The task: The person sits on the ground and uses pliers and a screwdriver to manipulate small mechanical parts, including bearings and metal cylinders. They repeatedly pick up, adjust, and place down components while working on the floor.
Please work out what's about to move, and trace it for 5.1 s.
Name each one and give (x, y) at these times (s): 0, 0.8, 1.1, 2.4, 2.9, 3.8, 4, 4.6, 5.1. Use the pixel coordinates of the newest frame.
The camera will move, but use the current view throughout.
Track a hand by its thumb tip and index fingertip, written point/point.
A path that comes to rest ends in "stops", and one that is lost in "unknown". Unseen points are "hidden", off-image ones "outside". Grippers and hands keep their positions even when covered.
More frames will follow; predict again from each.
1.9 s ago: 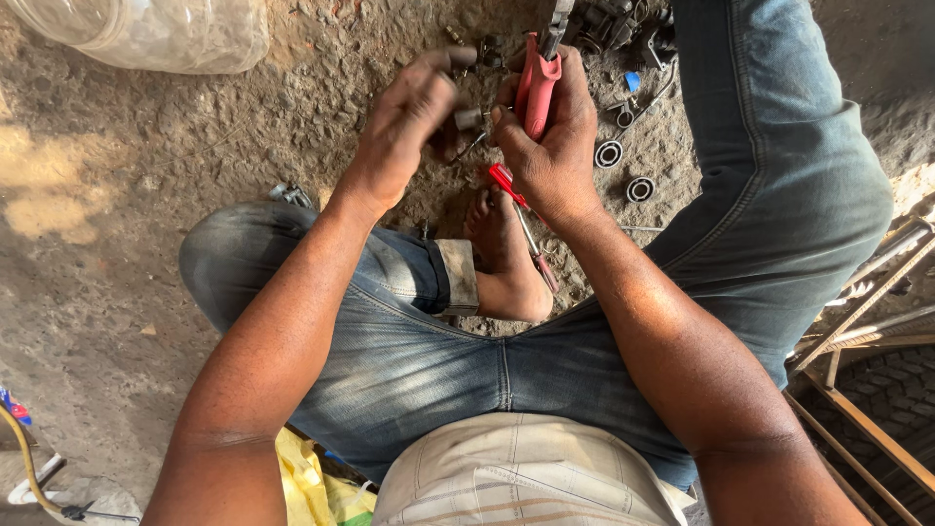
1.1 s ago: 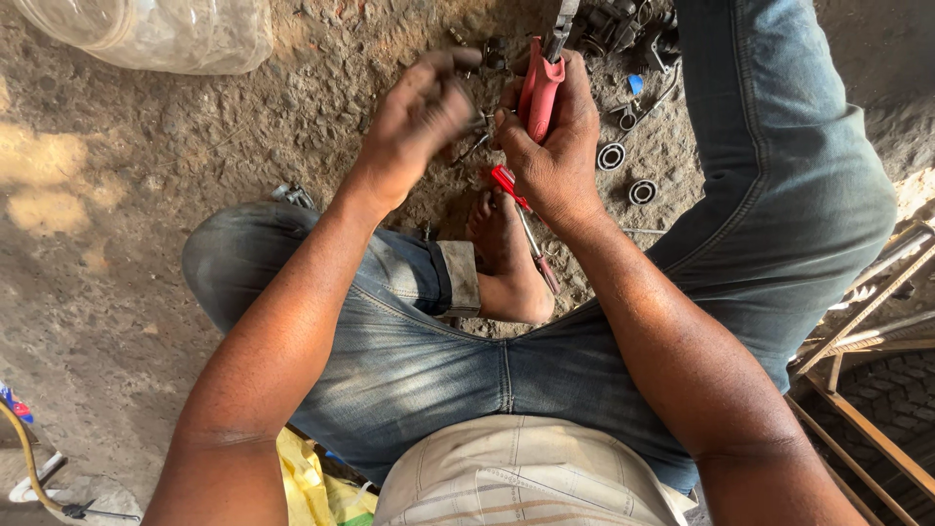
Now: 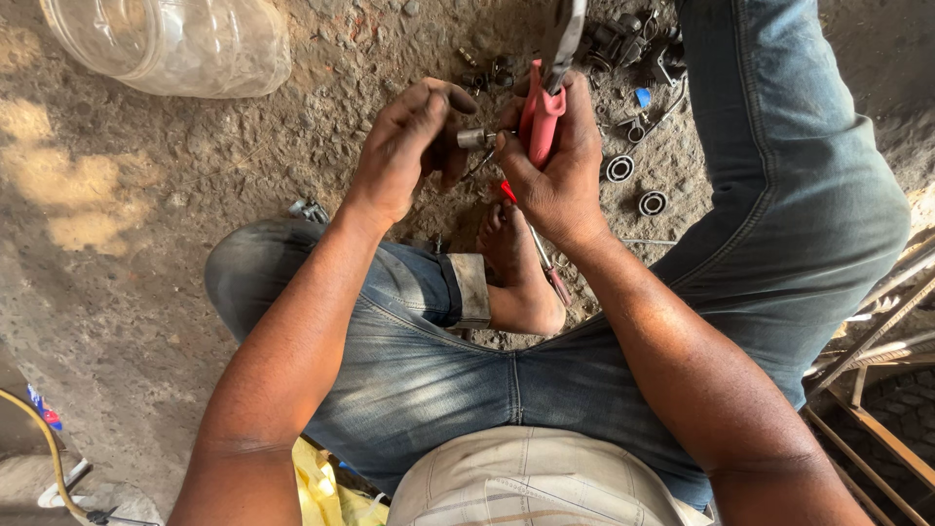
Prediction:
red-handled pliers: (549, 98) (571, 83) (576, 89) (507, 199) (507, 199) (507, 199) (507, 199) hidden hidden
small metal cylinder with needle: (472, 139) (451, 121) (457, 125) (495, 118) (505, 135) (487, 131) (480, 125) (465, 130) (468, 128)
left hand: (436, 114)/(466, 121) (452, 133)/(466, 107) (462, 141)/(473, 114) (508, 137)/(505, 111) (526, 143)/(507, 113) (495, 142)/(487, 127) (487, 138)/(480, 124) (436, 98)/(461, 122) (487, 125)/(481, 92)
right hand: (501, 140)/(526, 92) (501, 143)/(530, 88) (496, 140)/(528, 84) (540, 82)/(525, 137) (529, 108)/(499, 118) (516, 107)/(529, 145) (511, 107)/(529, 143) (492, 110)/(513, 129) (489, 112)/(508, 131)

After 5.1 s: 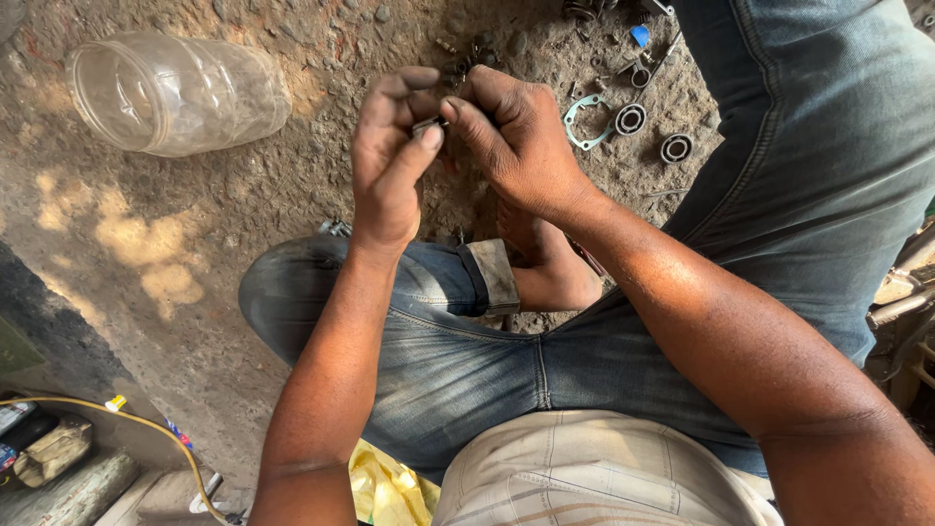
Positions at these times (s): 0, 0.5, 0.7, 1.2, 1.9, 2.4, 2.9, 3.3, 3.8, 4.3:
small metal cylinder with needle: (427, 127) (422, 125) (421, 123) (421, 130) (410, 123) (407, 126) (400, 127) (403, 131) (413, 136) (416, 144)
left hand: (437, 121)/(431, 87) (407, 103)/(416, 91) (408, 103)/(416, 91) (401, 119)/(407, 99) (396, 124)/(399, 112) (397, 127)/(395, 115) (408, 145)/(397, 115) (412, 147)/(400, 123) (430, 153)/(411, 134) (438, 163)/(421, 138)
right hand: (447, 106)/(474, 120) (456, 101)/(471, 139) (455, 109)/(472, 140) (446, 116)/(477, 138) (436, 125)/(438, 119) (433, 134)/(443, 133) (435, 135)/(454, 135) (439, 130)/(448, 134) (437, 138)/(440, 139) (433, 146)/(434, 136)

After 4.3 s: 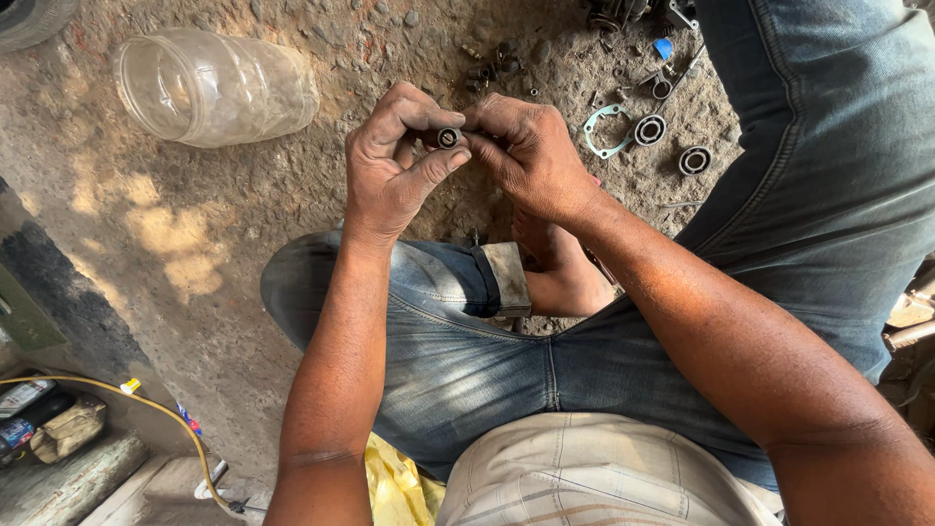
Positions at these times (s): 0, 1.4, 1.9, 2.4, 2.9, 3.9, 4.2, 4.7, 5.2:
red-handled pliers: hidden (529, 160) (518, 150) (506, 149) (502, 149) (489, 163) (481, 165) (497, 150) (503, 138)
small metal cylinder with needle: (447, 139) (454, 122) (429, 95) (431, 100) (435, 72) (419, 114) (416, 101) (437, 75) (434, 89)
left hand: (468, 159)/(454, 132) (458, 142)/(439, 123) (433, 101)/(423, 89) (424, 110)/(422, 92) (405, 95)/(430, 65) (403, 72)/(424, 123) (394, 63)/(409, 118) (416, 76)/(434, 70) (417, 113)/(428, 80)
right hand: (463, 142)/(465, 132) (526, 180)/(550, 187) (525, 203)/(531, 191) (523, 201)/(530, 179) (499, 208)/(519, 217) (505, 211)/(512, 196) (489, 221)/(516, 224) (497, 210)/(521, 225) (527, 180)/(535, 158)

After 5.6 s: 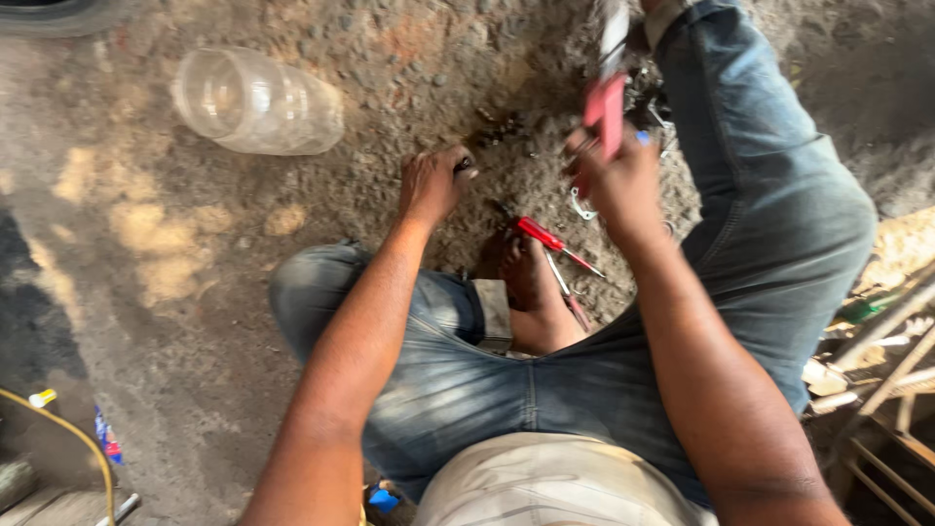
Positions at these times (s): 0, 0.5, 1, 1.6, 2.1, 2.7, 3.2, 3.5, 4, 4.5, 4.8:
red-handled pliers: (608, 91) (757, 61) (709, 75) (781, 102) (747, 71) (750, 87) (742, 84) (748, 88) (814, 109) (815, 108) (793, 113)
small metal cylinder with needle: (462, 164) (415, 177) stops
left hand: (471, 174)/(465, 166) (560, 105)/(581, 72) (511, 97)/(519, 90) (508, 131)/(505, 121) (548, 87)/(558, 65) (504, 172)/(516, 156) (520, 170)/(520, 162) (488, 144)/(482, 141) (591, 182)/(616, 159) (552, 184)/(566, 175) (595, 215)/(595, 190)
right hand: (575, 139)/(577, 148) (712, 89)/(685, 94) (660, 112)/(652, 119) (730, 121)/(711, 125) (699, 98)/(684, 107) (711, 104)/(687, 112) (707, 103)/(681, 114) (719, 100)/(692, 110) (822, 116)/(793, 115) (815, 116)/(781, 124) (791, 118)/(757, 128)

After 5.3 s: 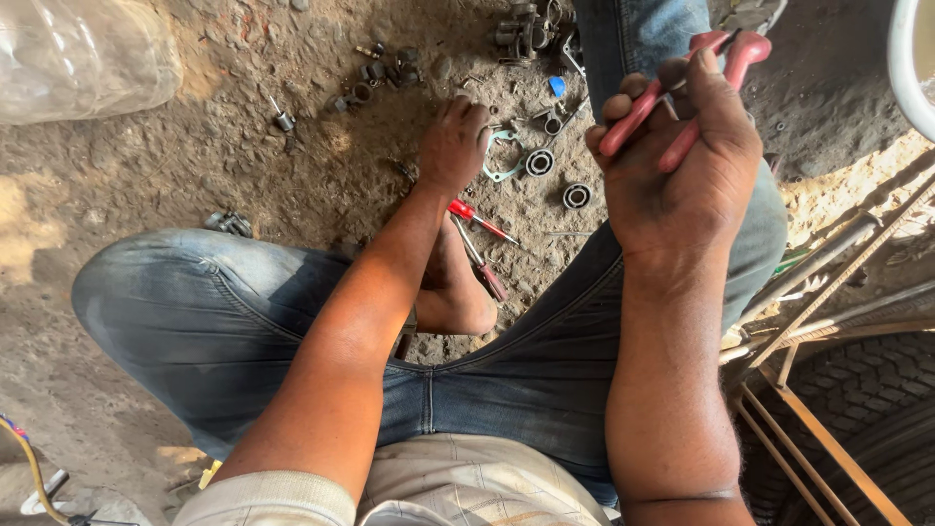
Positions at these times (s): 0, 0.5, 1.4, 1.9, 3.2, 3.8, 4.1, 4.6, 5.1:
red-handled pliers: (728, 48) (711, 54) (694, 44) (696, 48) (677, 51) (681, 48) (689, 43) (683, 37) (674, 41)
small dark metal cap: hidden hidden hidden hidden hidden (506, 123) (452, 103) (364, 60) (341, 39)
left hand: (486, 130)/(480, 118) (462, 89)/(448, 81) (486, 113)/(493, 96) (444, 101)/(458, 93) (488, 117)/(487, 119) (481, 129)/(486, 123) (458, 113)/(460, 109) (384, 67)/(378, 66) (356, 35)/(352, 32)
right hand: (722, 61)/(678, 66) (702, 66)/(662, 70) (690, 61)/(650, 68) (688, 63)/(648, 74) (672, 62)/(630, 73) (671, 62)/(631, 72) (676, 59)/(636, 70) (674, 50)/(634, 61) (672, 44)/(635, 59)

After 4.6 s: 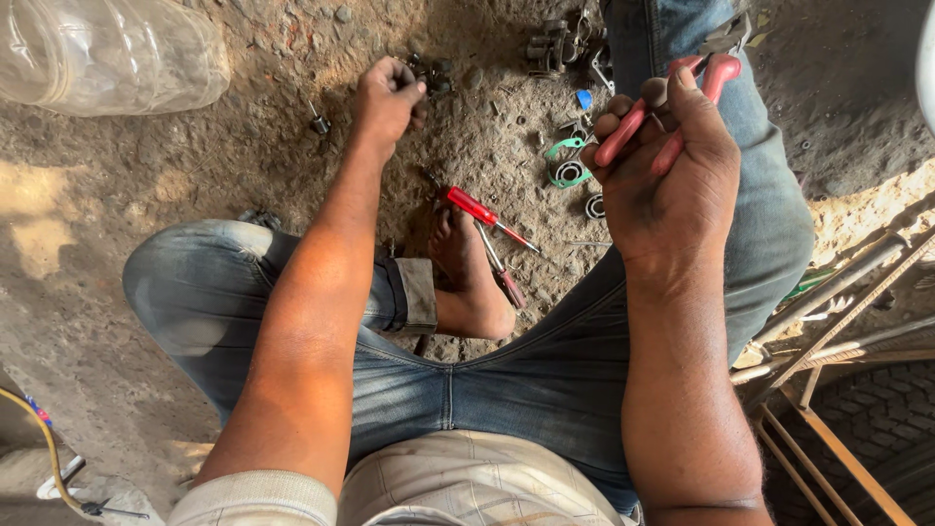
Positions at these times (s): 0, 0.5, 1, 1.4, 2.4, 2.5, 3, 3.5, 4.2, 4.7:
red-handled pliers: (704, 67) (696, 71) (690, 62) (691, 66) (683, 65) (683, 72) (693, 76) (685, 69) (690, 68) (688, 100)
small dark metal cap: (400, 82) (381, 61) (471, 98) (472, 91) hidden hidden (430, 84) (456, 101) (497, 129) (86, 118)
left hand: (418, 89)/(413, 88) (395, 58)/(392, 55) (488, 99)/(483, 101) (475, 86)/(463, 88) (514, 117)/(512, 107) (519, 122)/(520, 105) (437, 97)/(434, 94) (481, 138)/(481, 142) (503, 130)/(494, 122) (80, 129)/(64, 98)
right hand: (696, 79)/(658, 88) (694, 73)/(659, 86) (689, 76)/(649, 91) (689, 76)/(651, 89) (683, 75)/(644, 91) (683, 76)/(647, 95) (687, 84)/(650, 100) (683, 72)/(647, 85) (674, 57)/(662, 94) (662, 74)/(650, 88)

